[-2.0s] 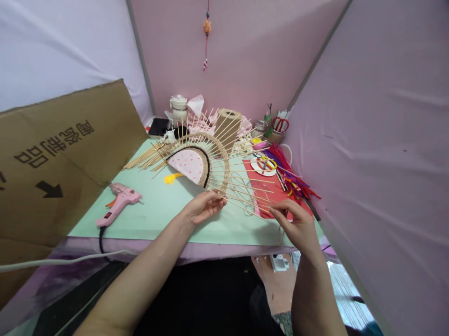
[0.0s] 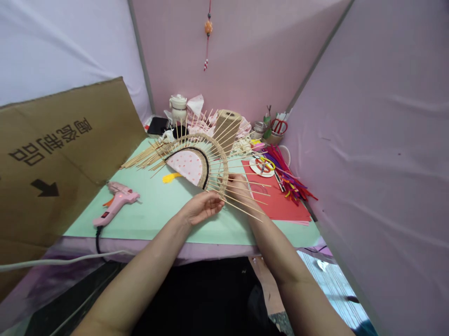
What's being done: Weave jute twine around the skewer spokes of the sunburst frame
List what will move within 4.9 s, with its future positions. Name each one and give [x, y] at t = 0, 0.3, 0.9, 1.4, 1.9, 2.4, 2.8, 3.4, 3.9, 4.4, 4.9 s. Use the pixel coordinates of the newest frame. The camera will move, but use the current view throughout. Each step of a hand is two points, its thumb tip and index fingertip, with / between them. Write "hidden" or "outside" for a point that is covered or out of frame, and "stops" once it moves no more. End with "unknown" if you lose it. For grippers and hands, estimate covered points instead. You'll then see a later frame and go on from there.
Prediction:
pink hot glue gun: [119, 200] [119, 200] [119, 200] [119, 200] [119, 200] [119, 200] [114, 198] [161, 196] [192, 209] stops
jute twine strand: hidden [229, 182] [234, 191] [233, 194] stops
left hand: [220, 198]/[217, 196] [222, 198]/[219, 197] [220, 200]/[217, 199] [217, 200]/[216, 197] [214, 202]/[214, 199] [210, 206]/[213, 204] [130, 197]/[109, 189] [156, 200]/[167, 204] [197, 220]/[197, 223] stops

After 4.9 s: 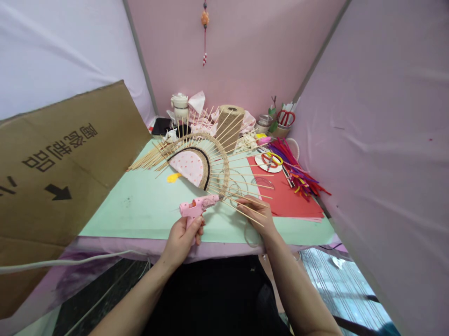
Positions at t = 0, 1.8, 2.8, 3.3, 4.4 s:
pink hot glue gun: [195, 207] [158, 195] [133, 197] stops
left hand: [201, 215]/[203, 223] [166, 203]/[160, 207] [210, 191]/[209, 193] [213, 195]/[209, 198] [214, 199]/[207, 201]
right hand: [238, 206]/[235, 202] [238, 207]/[236, 203] [236, 204]/[236, 196] [224, 199]/[230, 209] [223, 202]/[229, 207]

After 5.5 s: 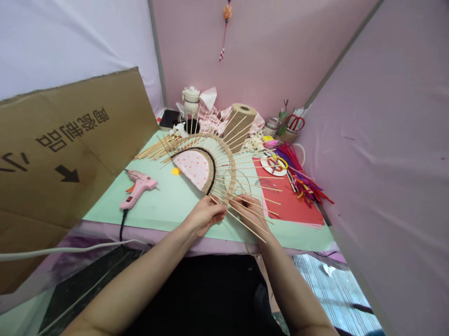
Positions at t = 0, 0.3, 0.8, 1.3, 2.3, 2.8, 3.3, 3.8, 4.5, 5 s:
jute twine strand: [240, 192] [240, 192] [240, 193] [240, 193] [256, 197] [255, 198] [240, 182] [243, 183] [244, 184] [244, 187]
left hand: [229, 207]/[222, 202] [228, 207]/[221, 202] [229, 206]/[224, 201] [229, 205]/[224, 200] [226, 205]/[218, 203] [227, 204]/[218, 203] [226, 207]/[219, 204] [224, 198]/[224, 199] [227, 201]/[228, 202] [228, 201]/[229, 203]
right hand: [230, 201]/[233, 207] [230, 201]/[231, 207] [230, 202]/[231, 207] [229, 202]/[230, 207] [283, 224]/[281, 224] [273, 210]/[274, 215] [235, 182]/[237, 188] [240, 186]/[240, 191] [233, 198]/[229, 196] [234, 195]/[235, 202]

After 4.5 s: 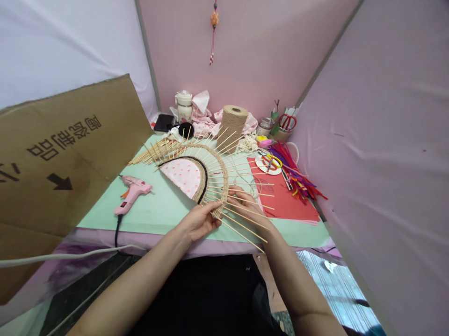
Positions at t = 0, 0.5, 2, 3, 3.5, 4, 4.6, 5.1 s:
jute twine strand: [238, 185] [238, 187] [247, 192] [239, 182] [235, 177] [235, 177] [242, 183] [245, 184]
left hand: [221, 202]/[222, 203] [223, 202]/[224, 204] [225, 203]/[216, 204] [228, 206]/[220, 206] [221, 203]/[223, 199] [219, 203]/[223, 191] [216, 204]/[220, 194] [216, 205]/[218, 193]
right hand: [227, 199]/[224, 197] [228, 195]/[230, 202] [263, 196]/[261, 198] unknown

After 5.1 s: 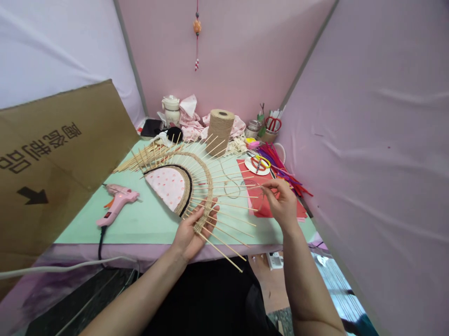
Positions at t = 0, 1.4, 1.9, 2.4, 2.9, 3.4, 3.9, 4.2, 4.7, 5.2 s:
skewer sunburst frame with pink center: [184, 189] [195, 195] [194, 195] [193, 196] [192, 196] [191, 196] [197, 199] [196, 198] [198, 202] [194, 203]
jute twine strand: [234, 187] [230, 180] [231, 185] [235, 183] [234, 185] [235, 186] [230, 180] [228, 177] [233, 182] [233, 186]
left hand: [206, 209]/[208, 197] [213, 215]/[222, 207] [211, 216]/[220, 207] [210, 217]/[218, 208] [207, 219]/[215, 210] [207, 220]/[215, 211] [213, 225]/[222, 216] [211, 225]/[220, 214] [210, 231]/[220, 222] [201, 292]/[195, 298]
right hand: [264, 186]/[263, 188] [233, 184]/[227, 182] [236, 190]/[230, 188] [248, 180]/[243, 179] [265, 185]/[265, 187] [267, 180]/[267, 181] unknown

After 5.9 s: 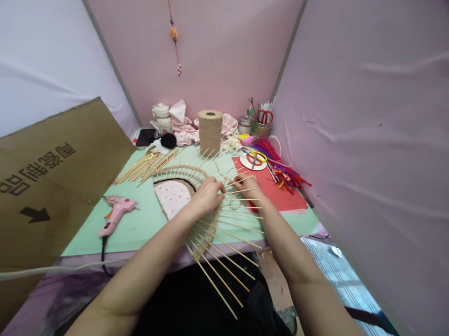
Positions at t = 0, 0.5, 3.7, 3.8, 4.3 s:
jute twine strand: [230, 185] [231, 185] hidden [223, 166] [224, 167]
left hand: [222, 195]/[224, 194] [217, 195]/[223, 196] [199, 182]/[200, 177] [207, 183]/[210, 181] [220, 182]/[220, 183]
right hand: [230, 181]/[233, 185] [249, 186]/[248, 187] unknown

